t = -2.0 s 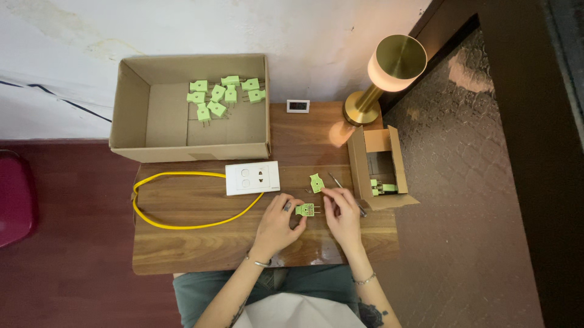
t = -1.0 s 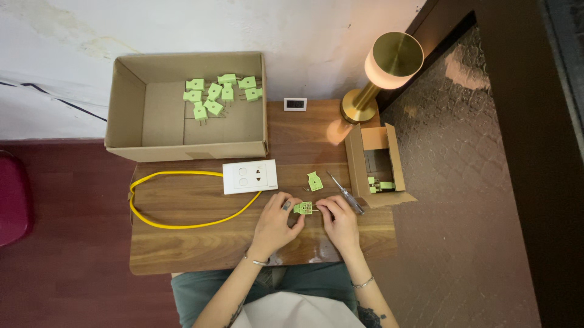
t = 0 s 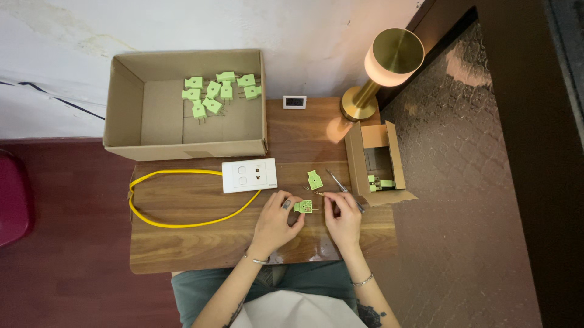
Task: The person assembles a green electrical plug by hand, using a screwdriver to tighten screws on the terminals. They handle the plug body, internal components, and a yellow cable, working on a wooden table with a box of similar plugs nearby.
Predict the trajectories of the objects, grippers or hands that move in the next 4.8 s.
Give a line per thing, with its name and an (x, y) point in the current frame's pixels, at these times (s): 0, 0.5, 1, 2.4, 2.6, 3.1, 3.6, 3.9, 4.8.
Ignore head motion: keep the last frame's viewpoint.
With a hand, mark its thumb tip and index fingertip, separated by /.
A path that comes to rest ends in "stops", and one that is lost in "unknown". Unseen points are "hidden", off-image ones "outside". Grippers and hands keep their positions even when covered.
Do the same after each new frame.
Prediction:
left hand: (299, 214)/(298, 202) (299, 214)/(298, 202) (299, 214)/(298, 202) (271, 207)/(274, 205) (250, 203)/(249, 197) (279, 211)/(286, 209) (288, 206)/(291, 209) stops
right hand: (324, 198)/(320, 195) (314, 211)/(314, 206) (316, 209)/(315, 206) (305, 214)/(307, 201) (305, 214)/(307, 201) (305, 214)/(307, 201) (305, 214)/(306, 201) (305, 215)/(306, 201) (320, 200)/(319, 197)

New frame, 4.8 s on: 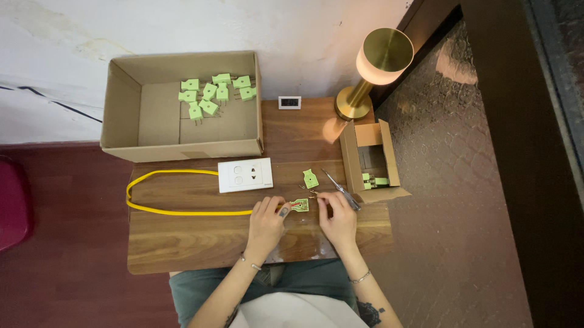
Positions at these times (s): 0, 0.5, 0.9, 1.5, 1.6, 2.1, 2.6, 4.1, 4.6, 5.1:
right hand: (316, 199)/(314, 196) (313, 200)/(312, 199) (314, 201)/(312, 202) (308, 207)/(305, 209) (309, 208)/(306, 210) (313, 208)/(307, 203) (385, 283)/(382, 276) (492, 210)/(490, 218) unknown

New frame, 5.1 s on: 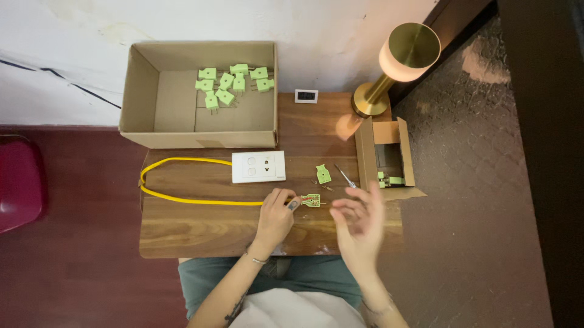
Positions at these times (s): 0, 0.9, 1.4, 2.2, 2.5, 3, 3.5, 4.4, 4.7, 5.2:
brass plug pin: (328, 189) (324, 193) (320, 199) (319, 199) (320, 199) (319, 197) (318, 198) hidden hidden hidden
right hand: (334, 211)/(369, 185) (327, 193)/(326, 193) (320, 198)/(319, 198) (322, 199)/(318, 199) (324, 199)/(317, 202) (322, 198)/(316, 197) (313, 203)/(316, 201) stops

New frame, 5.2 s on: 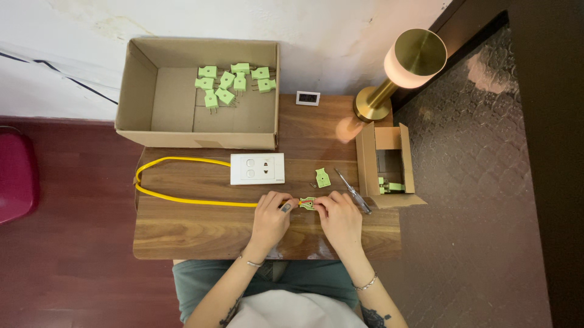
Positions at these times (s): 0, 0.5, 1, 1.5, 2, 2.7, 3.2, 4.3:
green plug cover: (323, 179) (323, 179) (323, 177) (320, 174) (319, 170) (315, 184) (312, 203) (311, 204)
right hand: (311, 204)/(314, 206) (316, 200)/(317, 200) (319, 184)/(327, 176) (322, 181)/(328, 175) (320, 178)/(320, 171) (312, 192)/(314, 177) (310, 211)/(308, 195) (310, 211)/(308, 196)

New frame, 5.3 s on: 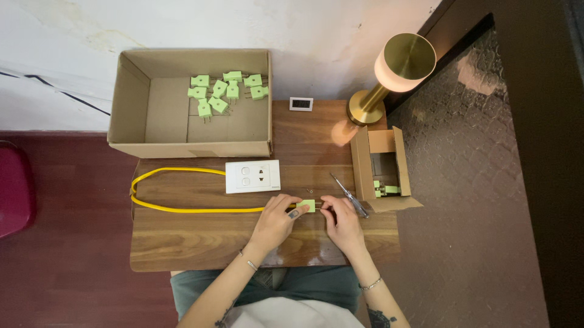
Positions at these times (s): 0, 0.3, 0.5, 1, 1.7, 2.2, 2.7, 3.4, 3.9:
left hand: (296, 209)/(304, 209) (295, 209)/(304, 209) (295, 208)/(304, 209) (304, 211)/(305, 199) (308, 210)/(308, 203) (303, 212)/(300, 209) (300, 215)/(297, 214) (297, 198)/(302, 194) (303, 189)/(304, 190)
right hand: (320, 210)/(318, 198) (323, 206)/(316, 199) (311, 213)/(312, 196) (311, 214)/(312, 201) (313, 210)/(316, 204) (314, 213)/(313, 208) (312, 215)/(313, 211) (307, 216)/(309, 204) (306, 216)/(309, 205)

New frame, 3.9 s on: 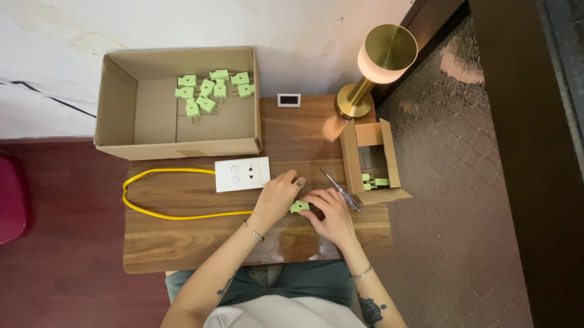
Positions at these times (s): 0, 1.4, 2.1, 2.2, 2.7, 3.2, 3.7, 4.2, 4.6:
left hand: (293, 185)/(295, 186) (295, 193)/(291, 192) (294, 211)/(290, 210) (294, 211)/(289, 211) (294, 210)/(288, 211) (293, 211)/(291, 208) (290, 214)/(289, 213) (290, 212)/(289, 213) (294, 214)/(295, 207)

